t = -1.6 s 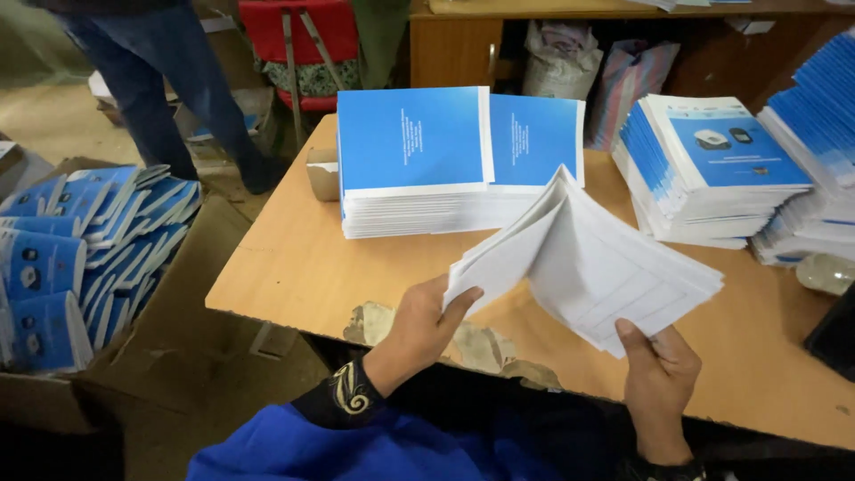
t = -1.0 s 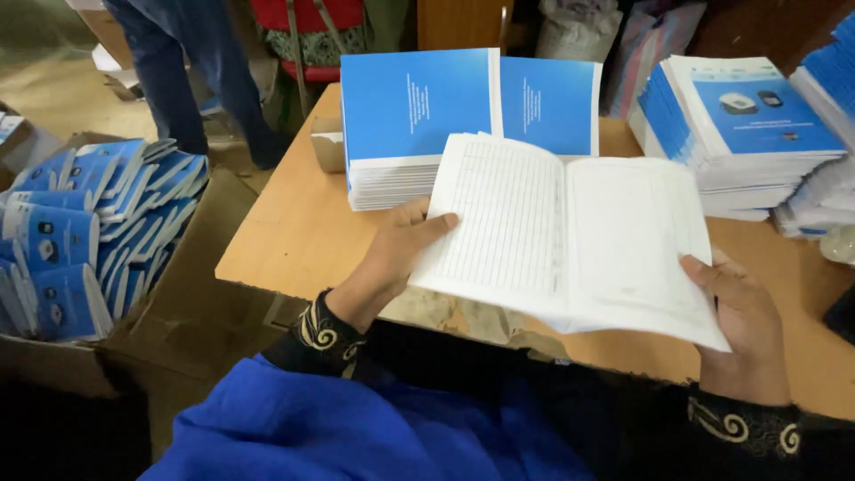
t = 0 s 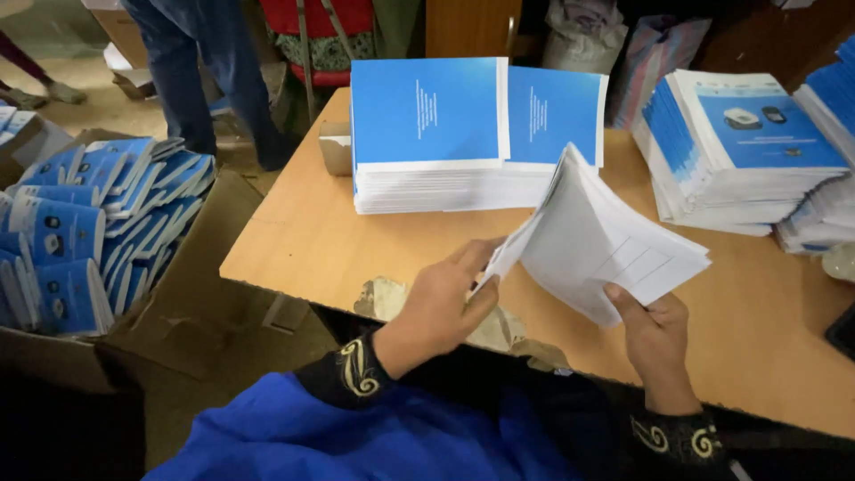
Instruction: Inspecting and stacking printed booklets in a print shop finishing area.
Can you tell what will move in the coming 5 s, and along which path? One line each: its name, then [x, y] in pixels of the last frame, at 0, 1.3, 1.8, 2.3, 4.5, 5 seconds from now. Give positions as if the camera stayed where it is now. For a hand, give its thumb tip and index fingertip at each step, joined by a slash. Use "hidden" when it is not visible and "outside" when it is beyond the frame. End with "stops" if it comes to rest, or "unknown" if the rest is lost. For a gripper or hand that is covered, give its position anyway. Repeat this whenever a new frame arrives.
blue-covered booklet: [588, 238] [575, 264] [560, 205] outside [525, 112] [525, 112]
blue-covered booklet: [759, 124] [759, 124] [759, 124] [759, 124] [587, 232] [605, 247]
left hand: [496, 281]/[497, 241] [529, 255]/[542, 241] [557, 242]/[545, 221] [456, 138]/[456, 112] [538, 325]/[532, 232] [485, 249]/[480, 240]
right hand: [617, 288]/[627, 267] [642, 233]/[585, 241] [629, 138]/[651, 192] [716, 13]/outside unknown

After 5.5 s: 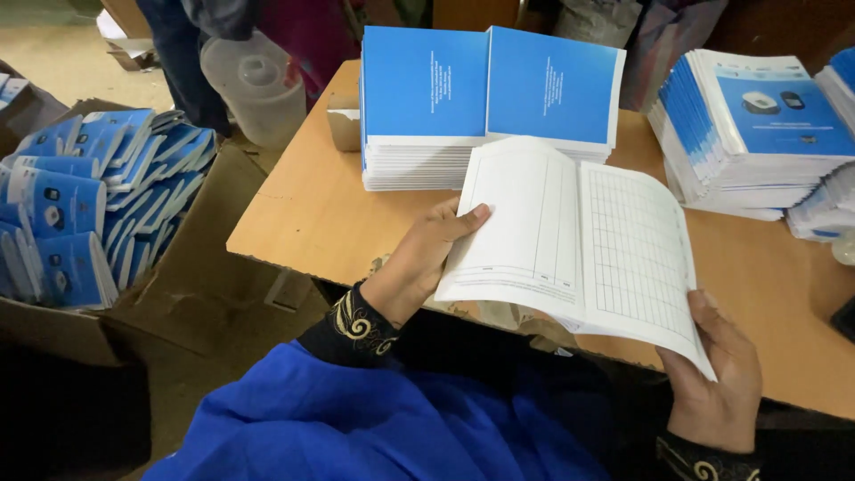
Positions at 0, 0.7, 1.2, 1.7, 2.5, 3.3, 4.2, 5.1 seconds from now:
blue-covered booklet: [577, 247] [629, 245] [623, 246] [615, 228] [638, 231] [636, 242] [660, 286] outside
left hand: [487, 209]/[497, 206] [521, 254]/[520, 219] [510, 276]/[540, 232] [623, 327]/[603, 249] [491, 221]/[466, 155] [503, 251]/[533, 215] [591, 243]/[605, 235] [320, 32]/[331, 10]
right hand: [665, 328]/[672, 296] [670, 296]/[684, 277] [637, 296]/[641, 272] [668, 307]/[615, 254] [719, 278]/[756, 254] [781, 378]/[791, 342] outside/[807, 235] outside

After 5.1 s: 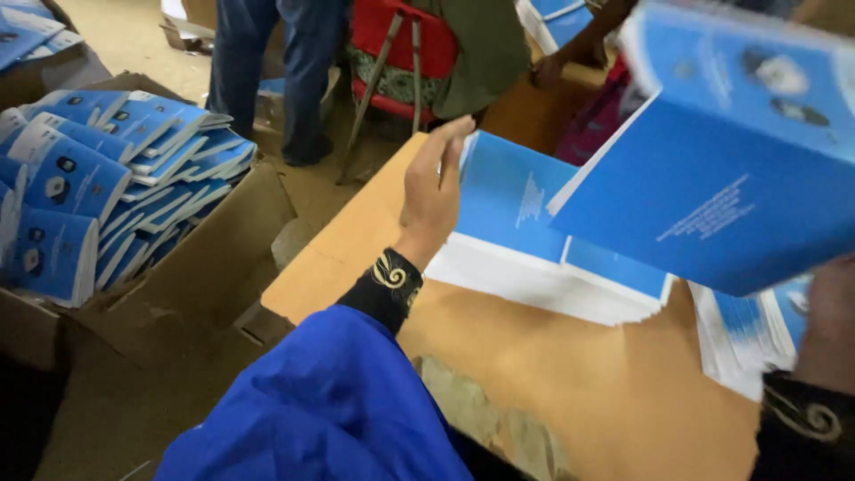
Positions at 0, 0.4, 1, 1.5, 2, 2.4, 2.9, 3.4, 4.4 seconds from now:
blue-covered booklet: [721, 160] [557, 212] [540, 207] [529, 201] stops
blue-covered booklet: [799, 307] [799, 307] [799, 307] [805, 328] [731, 387] [659, 425] [699, 456] [637, 417] [722, 416]
left hand: [463, 147]/[476, 128] [461, 162]/[471, 137] [472, 170]/[473, 141] [466, 161]/[466, 136] [639, 405]/[637, 365] [630, 419]/[620, 361] outside/[672, 447] [576, 367]/[580, 352] [623, 434]/[638, 385]
right hand: outside/[839, 157] [626, 173]/[634, 196] [662, 196]/[669, 233] [762, 366]/[785, 364] outside outside outside outside [717, 478]/outside

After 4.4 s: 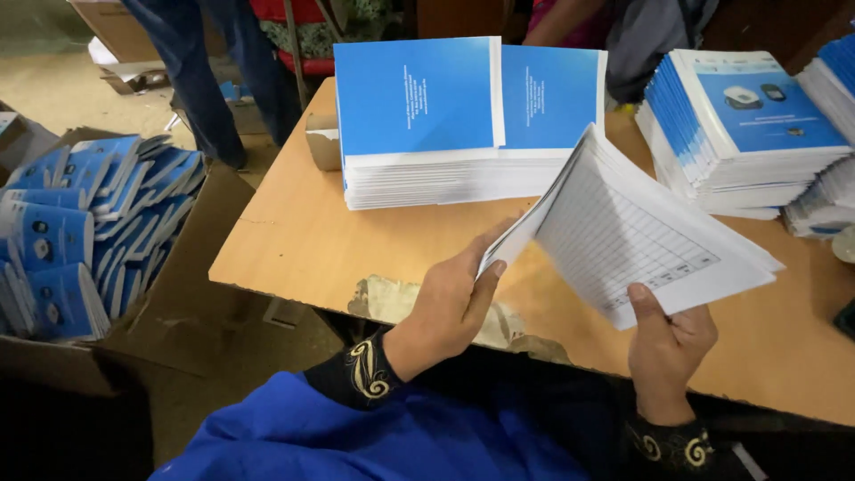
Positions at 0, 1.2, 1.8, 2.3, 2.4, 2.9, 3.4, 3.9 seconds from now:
blue-covered booklet: [621, 227] [584, 240] [580, 241] [582, 235] [583, 236] [613, 217] [636, 235] [617, 244]
left hand: [498, 267]/[505, 221] [576, 339]/[568, 265] [571, 338]/[563, 267] [549, 307]/[563, 273] [546, 301]/[559, 265] [452, 208]/[429, 147] [492, 273]/[502, 257] [479, 211]/[512, 183]
right hand: [635, 286]/[654, 291] [607, 322]/[584, 288] [592, 318]/[578, 310] [575, 311]/[574, 284] [566, 306]/[565, 294] [713, 263]/[771, 220] [659, 297]/[666, 297] [779, 380]/[738, 333]

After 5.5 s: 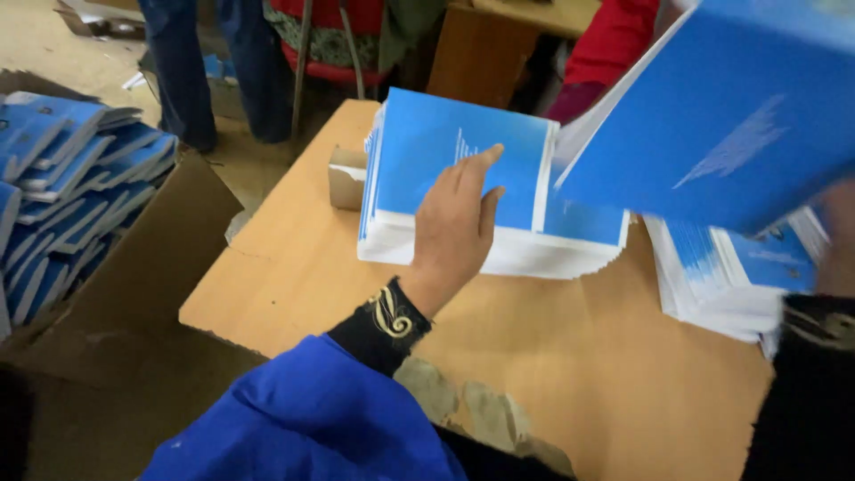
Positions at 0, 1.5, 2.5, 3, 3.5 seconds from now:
blue-covered booklet: [721, 120] [582, 186] [556, 193] stops
blue-covered booklet: [775, 254] [775, 254] [640, 338] [589, 358] [587, 368]
left hand: [497, 187]/[499, 153] [506, 218]/[500, 171] [627, 400]/[631, 333] [615, 456]/[600, 413] [531, 350]/[527, 325]
right hand: [760, 158]/[790, 148] [653, 162]/[652, 193] [646, 417]/[640, 421] [600, 446]/[603, 428] [725, 457]/[703, 444]

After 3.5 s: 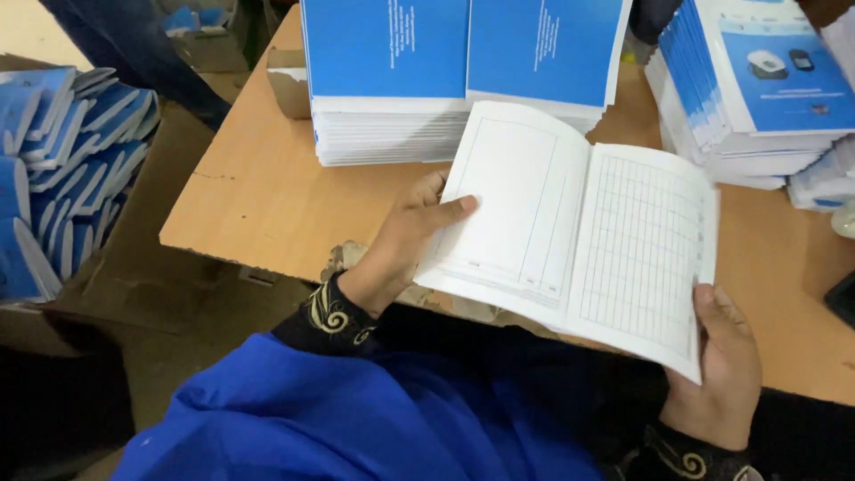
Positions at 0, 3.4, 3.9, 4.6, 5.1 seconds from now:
blue-covered booklet: [577, 234] [541, 245] [533, 240] [595, 229] [610, 222]
left hand: [476, 201]/[478, 181] [544, 324]/[560, 272] [529, 319]/[549, 253] [459, 236]/[468, 195] [429, 192]/[392, 104]

